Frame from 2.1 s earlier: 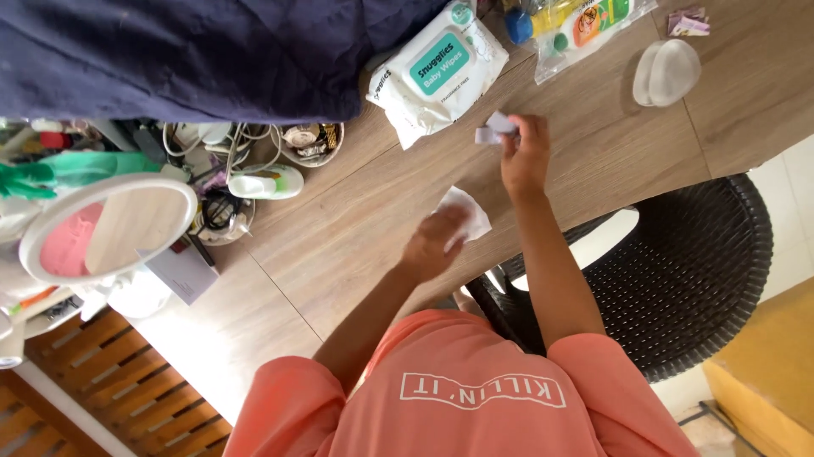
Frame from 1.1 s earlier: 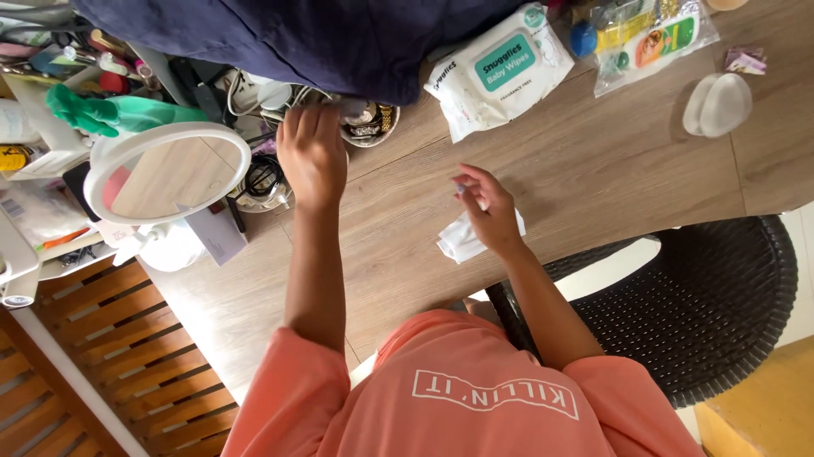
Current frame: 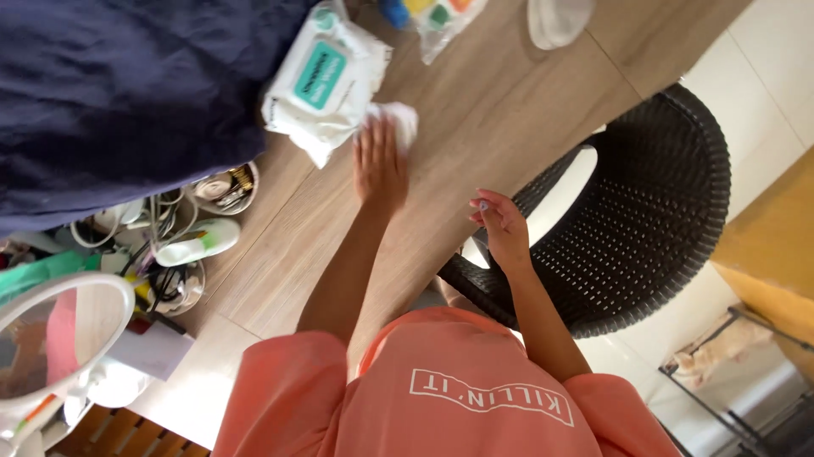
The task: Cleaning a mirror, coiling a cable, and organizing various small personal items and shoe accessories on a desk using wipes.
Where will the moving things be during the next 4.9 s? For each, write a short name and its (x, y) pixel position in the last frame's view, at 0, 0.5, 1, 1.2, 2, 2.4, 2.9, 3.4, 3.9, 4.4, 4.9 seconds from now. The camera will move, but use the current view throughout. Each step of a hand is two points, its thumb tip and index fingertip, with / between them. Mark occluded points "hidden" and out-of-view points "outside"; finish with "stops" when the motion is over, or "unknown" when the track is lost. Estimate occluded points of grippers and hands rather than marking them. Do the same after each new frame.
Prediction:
white wet wipe: (393, 126) (454, 220) (382, 252) (486, 232) (627, 80) (600, 79) outside outside outside outside outside
left hand: (406, 157)/(393, 123) (456, 254)/(461, 227) (403, 253)/(383, 240) (492, 244)/(483, 213) (621, 112)/(636, 73) (614, 99)/(615, 74) outside outside outside outside outside
right hand: (484, 208)/(480, 192) (525, 230)/(520, 216) (647, 316)/(635, 302) (727, 323)/(715, 310) outside outside outside outside outside outside outside

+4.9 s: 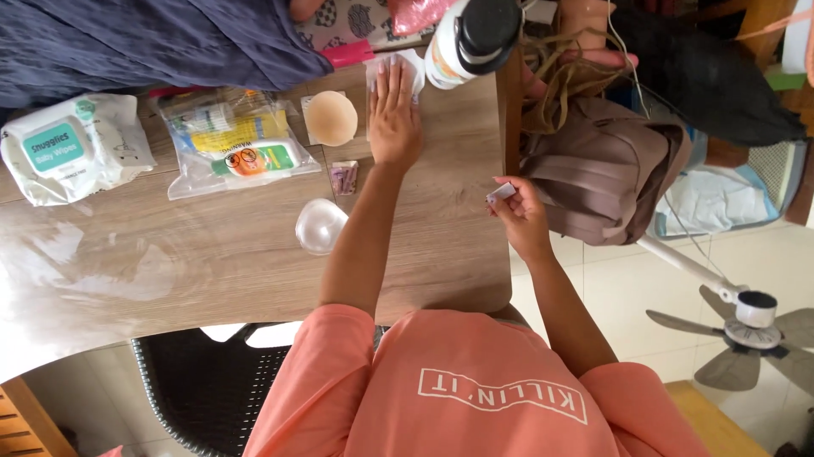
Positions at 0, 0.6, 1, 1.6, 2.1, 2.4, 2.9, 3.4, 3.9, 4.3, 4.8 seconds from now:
white wet wipe: (396, 75) (478, 167) (432, 188) (508, 248) (366, 230) (415, 168) (488, 219) (414, 242) stops
small pale gray tab: (502, 193) (538, 218) (575, 259) (599, 306) (536, 283) (525, 269) (506, 235) (441, 206) (413, 211) (419, 227) (412, 232)
clear zip bag of toiletries: (237, 142) (237, 142) (237, 142) (237, 142) (237, 142) (237, 142) (237, 142) (237, 142) (244, 147) (222, 178) (231, 170)
left hand: (411, 100)/(404, 64) (473, 202)/(495, 182) (423, 234)/(429, 222) (505, 299)/(527, 284) (397, 275)/(386, 255) (419, 222)/(427, 198) (470, 267)/(484, 252) (333, 235)/(317, 230) (216, 185)/(215, 195) (179, 212)/(158, 211) (181, 195)/(175, 198)
right hand: (492, 200)/(496, 183) (530, 222)/(536, 205) (567, 264)/(572, 247) (592, 314)/(595, 297) (530, 292)/(531, 273) (517, 278)/(518, 260) (494, 245)/(496, 225) (431, 212)/(431, 201) (403, 217)/(402, 210) (414, 236)/(410, 228) (411, 242)/(404, 229)

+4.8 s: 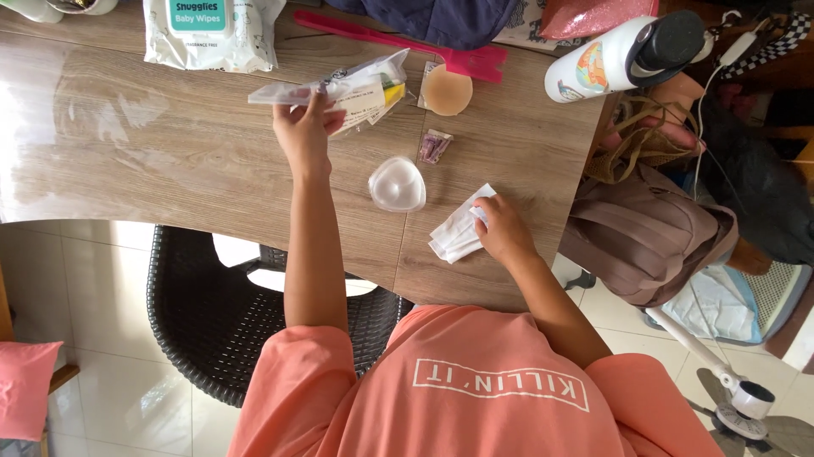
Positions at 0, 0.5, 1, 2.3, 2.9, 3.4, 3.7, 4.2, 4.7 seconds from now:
clear zip bag of toiletries: (343, 94) (348, 79) (353, 37) (341, 36) stops
round beige silicone pad: (448, 89) (448, 89) (448, 89) (371, 139) (350, 167) (345, 185) (338, 200) (337, 211) (337, 211)
folded purple banknote: (435, 146) (435, 146) (435, 146) (434, 143) (449, 140) (439, 183) (435, 196) (425, 211) (418, 208)
left hand: (320, 88)/(309, 90) (316, 66)/(320, 82) outside/(316, 12) (371, 138)/(359, 135) (342, 170)/(332, 160) (341, 185)/(327, 172) (372, 204)/(350, 191) (409, 239)/(410, 223) (413, 237)/(399, 212)
right hand: (478, 221)/(475, 207) (478, 211)/(480, 198) (464, 134)/(468, 135) (453, 136)/(456, 116) (451, 151)/(464, 152) (452, 183)/(464, 182) (436, 197)/(458, 185) (437, 204)/(439, 202) (431, 220)/(436, 206)

